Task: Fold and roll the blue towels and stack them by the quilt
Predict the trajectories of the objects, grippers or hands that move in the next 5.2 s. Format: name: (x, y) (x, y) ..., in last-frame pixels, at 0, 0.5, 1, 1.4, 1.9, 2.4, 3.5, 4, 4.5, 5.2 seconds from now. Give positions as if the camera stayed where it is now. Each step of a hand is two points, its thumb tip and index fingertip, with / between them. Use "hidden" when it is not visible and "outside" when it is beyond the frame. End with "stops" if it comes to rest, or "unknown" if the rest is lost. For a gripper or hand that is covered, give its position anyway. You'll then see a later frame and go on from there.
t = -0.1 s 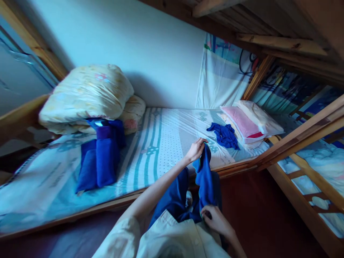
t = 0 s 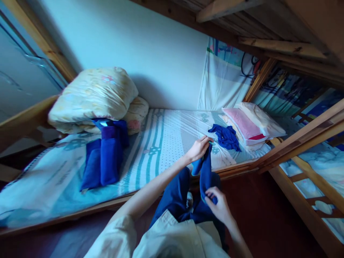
blue towel with green trim: (205, 168) (195, 169) (194, 167) (191, 156) (226, 183) (206, 162) (177, 170) (178, 130) (173, 139) (172, 151)
left hand: (207, 142)/(213, 143) (202, 143)/(208, 146) (197, 144)/(198, 149) (173, 141)/(180, 144) (182, 154)/(182, 158) (155, 142)/(165, 140) (110, 143)/(114, 146) (125, 114)/(129, 116) (132, 150)/(139, 149) (131, 180)/(137, 182)
right hand: (207, 197)/(205, 194) (204, 157)/(205, 157) (209, 153)/(205, 149) (228, 156)/(220, 150) (247, 160)/(239, 157) (261, 155)/(257, 154) (240, 147)/(239, 148) (222, 120)/(220, 121) (210, 141)/(208, 142) (208, 162)/(207, 163)

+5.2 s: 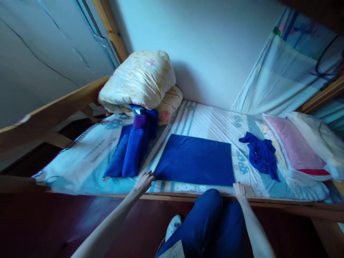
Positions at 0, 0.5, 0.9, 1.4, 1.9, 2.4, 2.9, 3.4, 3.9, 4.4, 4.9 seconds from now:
left hand: (149, 179)/(154, 182) (183, 171)/(184, 164) (182, 174)/(183, 165) (182, 174)/(183, 165) (182, 174)/(183, 164) (182, 174)/(183, 165) (182, 174)/(183, 165) (185, 173)/(187, 165) (179, 165)/(185, 161) (161, 163)/(167, 158) (192, 156)/(193, 150)
right hand: (233, 186)/(232, 187) (217, 173)/(215, 171) (184, 166)/(183, 160) (206, 166)/(203, 159) (223, 169)/(222, 163) (224, 165)/(225, 161) (193, 169)/(197, 162) stops

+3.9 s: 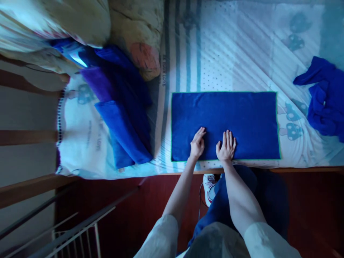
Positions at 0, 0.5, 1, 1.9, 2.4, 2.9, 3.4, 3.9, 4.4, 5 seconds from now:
left hand: (200, 138)/(207, 132) (176, 139)/(181, 130) (215, 124)/(215, 114) (213, 138)/(213, 127) stops
right hand: (220, 142)/(223, 131) (220, 142)/(224, 131) (220, 142)/(224, 131) (220, 142)/(224, 131) (222, 132)/(221, 121) (262, 116)/(267, 107) (209, 120)/(208, 108) (257, 104)/(261, 95) (263, 98)/(270, 91) (223, 96)/(224, 92)

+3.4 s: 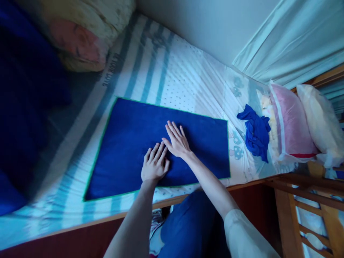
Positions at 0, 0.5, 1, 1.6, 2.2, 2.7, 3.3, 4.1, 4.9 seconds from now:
blue towel with green trim: (166, 147) (166, 147) (166, 147) (166, 147) (174, 146) (173, 144) (170, 142) hidden hidden
left hand: (168, 159)/(169, 144) (167, 159)/(169, 144) (167, 158)/(169, 145) (167, 159)/(169, 145) (170, 169)/(168, 156) (182, 195)/(179, 186) (181, 182)/(182, 187) outside/(136, 251) unknown
right hand: (166, 138)/(166, 124) (214, 127)/(217, 121) (218, 124)/(223, 119) (184, 115)/(186, 112) (181, 114)/(187, 113) (180, 112)/(187, 112) (183, 114)/(189, 113) (254, 113)/(248, 112) outside

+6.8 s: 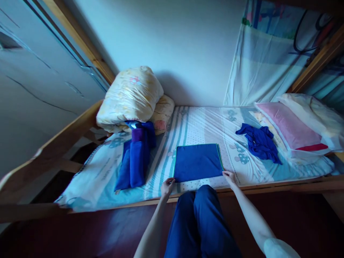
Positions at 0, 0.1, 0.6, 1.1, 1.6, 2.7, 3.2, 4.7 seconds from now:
left hand: (174, 178)/(175, 179) (174, 178)/(175, 179) (176, 181)/(174, 182) (175, 184)/(174, 186) (177, 170)/(178, 171) (180, 150)/(179, 149) (180, 150)/(180, 150) (192, 170)/(189, 162)
right hand: (222, 173)/(221, 173) (223, 172)/(221, 172) (224, 179)/(223, 177) (227, 180)/(226, 180) (224, 170)/(222, 170) (217, 148)/(217, 147) (216, 148)/(217, 147) (207, 171)/(208, 162)

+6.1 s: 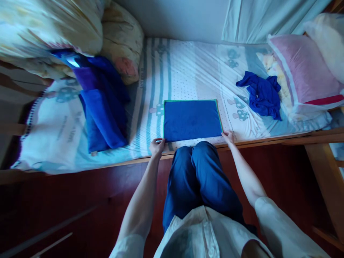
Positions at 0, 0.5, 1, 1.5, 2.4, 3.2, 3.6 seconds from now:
left hand: (164, 139)/(163, 140) (163, 143)/(163, 142) (164, 139)/(164, 137) (161, 137)/(161, 135) (163, 139)/(162, 140) (172, 145)/(171, 135) (171, 140)/(172, 133)
right hand: (221, 133)/(222, 133) (222, 135)/(222, 135) (220, 134)/(220, 133) (220, 128)/(221, 128) (219, 130)/(221, 131) (216, 137)/(213, 130) (216, 134)/(212, 129)

